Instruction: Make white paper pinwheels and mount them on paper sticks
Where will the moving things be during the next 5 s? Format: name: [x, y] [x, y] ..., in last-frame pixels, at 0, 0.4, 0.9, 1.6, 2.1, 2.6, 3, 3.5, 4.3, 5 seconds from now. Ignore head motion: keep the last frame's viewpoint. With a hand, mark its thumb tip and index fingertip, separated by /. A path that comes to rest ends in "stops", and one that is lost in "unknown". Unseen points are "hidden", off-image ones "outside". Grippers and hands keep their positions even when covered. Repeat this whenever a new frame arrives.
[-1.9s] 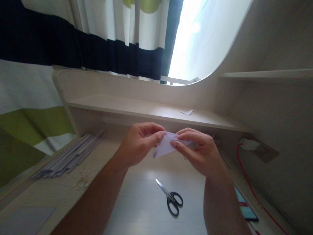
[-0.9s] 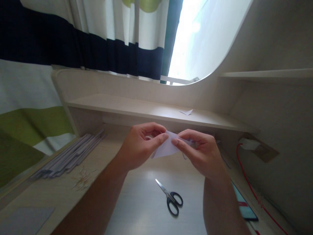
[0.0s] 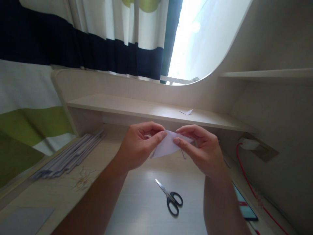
small creased white paper square: [168, 144] [168, 138] [168, 133] [173, 131] [166, 123] [171, 129] [172, 131] [176, 135] [166, 208] [160, 209]
left hand: [168, 133]/[168, 135] [166, 129]/[164, 130] [162, 126]/[162, 126] [165, 127]/[163, 130] [154, 121]/[153, 121] [162, 126]/[161, 128] [165, 127]/[162, 130] [168, 132]/[165, 135] [157, 199]/[151, 203] [153, 213]/[147, 212]
right hand: [174, 139]/[176, 133] [177, 137]/[180, 137] [184, 133]/[187, 132] [171, 136]/[167, 134] [161, 144]/[165, 140] [174, 131]/[172, 132] [177, 128]/[176, 130] [183, 126]/[181, 129] [190, 176]/[189, 184] outside/[162, 234]

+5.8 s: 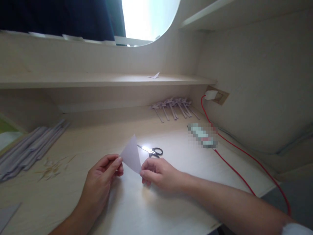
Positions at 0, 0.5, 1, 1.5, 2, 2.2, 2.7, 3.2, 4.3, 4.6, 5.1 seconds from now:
small creased white paper square: [132, 155] [127, 152] [140, 171] [140, 176] [141, 181] [140, 178] [136, 171] [134, 162] [130, 169] [136, 177] [142, 174]
left hand: [125, 158]/[122, 161] [122, 158]/[117, 158] [132, 169]/[130, 177] [133, 170]/[129, 178] [136, 173]/[133, 184] [135, 172]/[132, 183] [131, 166]/[129, 177] [127, 163]/[127, 171] [124, 163]/[121, 167] [129, 170]/[128, 172] [132, 182]/[133, 185]
right hand: [140, 175]/[141, 178] [145, 179]/[145, 180] [143, 162]/[148, 167] [147, 154]/[149, 163] [144, 160]/[149, 170] [142, 162]/[149, 173] [138, 174]/[145, 182] [138, 178]/[144, 186] [142, 166]/[142, 186] [139, 176]/[147, 182] [142, 182]/[153, 190]

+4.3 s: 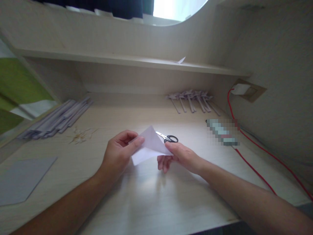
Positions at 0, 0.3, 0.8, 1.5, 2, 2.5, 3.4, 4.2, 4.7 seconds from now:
small creased white paper square: [151, 146] [154, 155] [160, 154] [155, 145] [150, 139] [146, 132] [136, 127] [159, 147] [141, 132]
black-handled scissors: [166, 138] [166, 138] [166, 138] [168, 142] [169, 145] [169, 150] [162, 153] [179, 136] [169, 144]
left hand: [146, 138]/[141, 142] [148, 146]/[147, 149] [150, 158]/[152, 161] [150, 145]/[144, 155] [143, 138]/[141, 148] [137, 133]/[133, 146] [128, 128]/[132, 138] [158, 153]/[152, 167] [141, 139]/[136, 153]
right hand: [164, 144]/[159, 164] [158, 154]/[164, 162] [159, 161]/[169, 171] [167, 138]/[167, 143] [175, 148]/[175, 149] [177, 153]/[176, 154] [159, 175]/[167, 173] [168, 149]/[171, 150] [162, 157]/[168, 156]

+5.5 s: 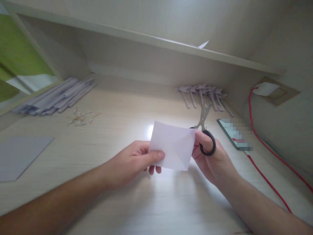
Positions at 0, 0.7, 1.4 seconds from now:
small creased white paper square: [173, 146] [158, 141] [168, 154]
black-handled scissors: [202, 125] [180, 160] [202, 142]
left hand: [166, 155]/[162, 168] [164, 149]/[156, 165] [169, 160]/[162, 175]
right hand: [193, 130]/[191, 143] [170, 177]/[167, 164] [177, 154]/[181, 150]

